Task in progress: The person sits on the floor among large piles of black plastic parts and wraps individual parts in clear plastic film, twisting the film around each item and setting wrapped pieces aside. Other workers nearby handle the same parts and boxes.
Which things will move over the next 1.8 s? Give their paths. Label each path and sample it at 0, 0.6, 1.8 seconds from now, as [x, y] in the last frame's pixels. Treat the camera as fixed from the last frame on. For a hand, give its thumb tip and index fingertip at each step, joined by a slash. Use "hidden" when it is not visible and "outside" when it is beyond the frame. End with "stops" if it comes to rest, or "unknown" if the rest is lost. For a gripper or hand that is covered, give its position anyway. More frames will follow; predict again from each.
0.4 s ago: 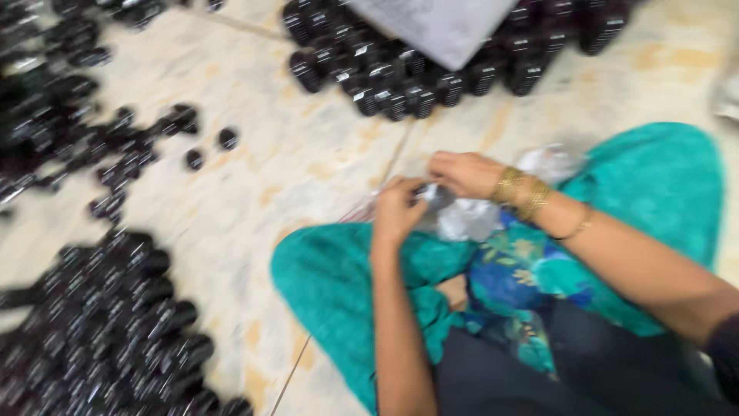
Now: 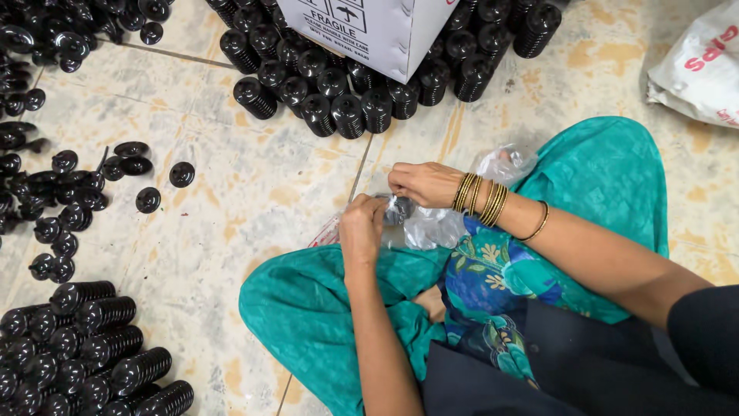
right hand: [399, 193]/[400, 189] [391, 205]/[388, 198] [399, 209]/[395, 200]

